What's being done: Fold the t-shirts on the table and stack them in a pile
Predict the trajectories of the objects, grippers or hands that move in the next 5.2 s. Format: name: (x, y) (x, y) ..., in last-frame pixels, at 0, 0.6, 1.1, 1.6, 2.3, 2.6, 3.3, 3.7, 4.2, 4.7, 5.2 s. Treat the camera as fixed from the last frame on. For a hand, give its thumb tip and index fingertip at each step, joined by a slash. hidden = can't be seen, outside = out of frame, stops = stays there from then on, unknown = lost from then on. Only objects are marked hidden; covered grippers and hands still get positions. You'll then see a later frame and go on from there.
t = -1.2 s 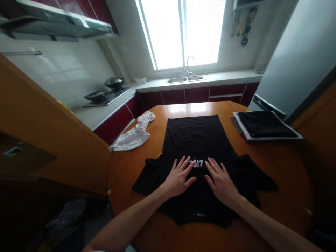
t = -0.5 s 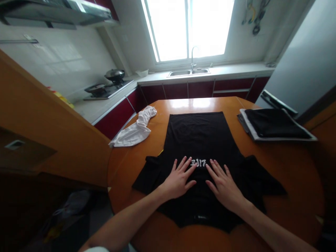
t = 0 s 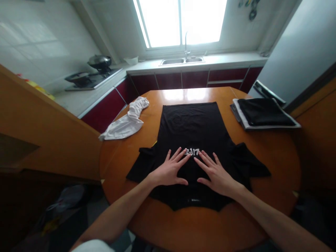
left hand: (187, 186)/(192, 154) (181, 185)/(188, 153) (180, 186)/(188, 155) unknown
right hand: (200, 177)/(194, 158) (201, 173)/(198, 154) (203, 168)/(200, 152) (230, 153)/(225, 140) (229, 177)/(228, 160) (228, 178)/(227, 162) (190, 164)/(185, 152) (194, 164)/(189, 153) (196, 161)/(191, 150) (197, 159)/(192, 149) (198, 158)/(193, 149)

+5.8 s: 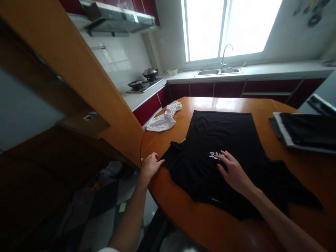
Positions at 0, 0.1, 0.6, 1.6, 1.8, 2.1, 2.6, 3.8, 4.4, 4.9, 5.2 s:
left hand: (163, 160)/(159, 159) (163, 160)/(160, 160) (180, 152)/(179, 150) (186, 136)/(188, 136) (186, 136)/(188, 136) (188, 139)/(190, 138) (179, 134)/(182, 133) (190, 143)/(194, 143) (194, 144)/(193, 145) (194, 144)/(193, 144) (193, 142)/(194, 139)
right hand: (219, 164)/(215, 157) (219, 165)/(215, 157) (215, 166)/(212, 159) (204, 172)/(201, 172) (204, 169)/(202, 171) (208, 164)/(204, 164) (198, 146)/(198, 144) (197, 146)/(196, 144) (199, 153)/(197, 140) (201, 162)/(203, 145) (202, 161)/(202, 153)

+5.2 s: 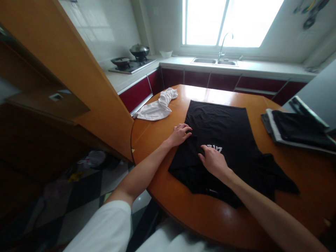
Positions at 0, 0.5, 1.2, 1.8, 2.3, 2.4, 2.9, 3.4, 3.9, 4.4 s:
left hand: (190, 133)/(191, 131) (192, 141)/(198, 137) (191, 135)/(191, 126) (188, 143)/(191, 135) (188, 152)/(193, 142) (187, 152)/(192, 141) (188, 162)/(193, 146) (188, 160)/(192, 145) unknown
right hand: (200, 154)/(200, 146) (189, 161)/(192, 146) stops

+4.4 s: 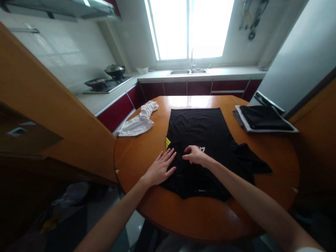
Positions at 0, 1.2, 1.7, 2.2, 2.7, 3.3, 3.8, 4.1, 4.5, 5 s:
left hand: (175, 168)/(178, 152) (176, 168)/(176, 151) (174, 170)/(174, 163) (167, 161)/(165, 155) (165, 160)/(164, 155) (165, 160)/(164, 156) (166, 161)/(165, 156) (166, 161)/(165, 156) (166, 161)/(165, 157) (170, 166)/(173, 164)
right hand: (183, 158)/(184, 153) (185, 160)/(183, 151) (178, 151)/(177, 145) (175, 181)/(171, 169) (167, 191)/(167, 175) (168, 191)/(168, 171) (167, 195)/(168, 174) (168, 194)/(169, 174) (166, 197)/(166, 176) (169, 202)/(167, 187)

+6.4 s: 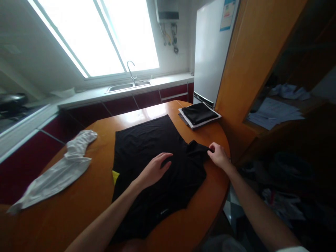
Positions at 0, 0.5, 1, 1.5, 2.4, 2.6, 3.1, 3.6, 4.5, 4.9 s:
left hand: (171, 162)/(174, 156) (168, 154)/(169, 149) (170, 163)/(174, 156) (170, 164)/(174, 159) (171, 169)/(176, 167) (173, 158)/(176, 155) (178, 153)/(182, 149) (188, 179)/(198, 169) (176, 148)/(174, 149) (174, 151)/(176, 145)
right hand: (209, 150)/(209, 150) (173, 149)/(170, 145) (184, 137)/(181, 138) (185, 150)/(179, 150) (205, 175)/(198, 166) (211, 169)/(206, 163) (208, 175)/(201, 171) (207, 176)/(199, 165) (201, 187)/(196, 169) (202, 187)/(196, 169)

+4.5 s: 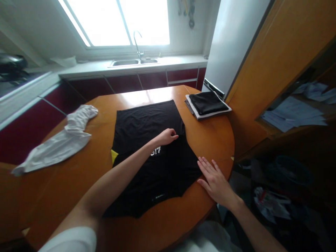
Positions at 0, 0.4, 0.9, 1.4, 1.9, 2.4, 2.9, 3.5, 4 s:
left hand: (178, 136)/(175, 138) (175, 139)/(178, 133) (189, 148)/(188, 136) (178, 138)/(179, 133) (172, 138)/(172, 137) (173, 139)/(173, 135) (168, 166)/(172, 166) (181, 150)/(184, 142) (159, 140)/(158, 128)
right hand: (199, 179)/(196, 161) (199, 179)/(196, 161) (201, 178)/(200, 161) (189, 129)/(183, 128) (184, 129)/(182, 128) (184, 127)/(182, 126) (184, 127)/(182, 127) (184, 129)/(182, 127) (178, 134)/(176, 126)

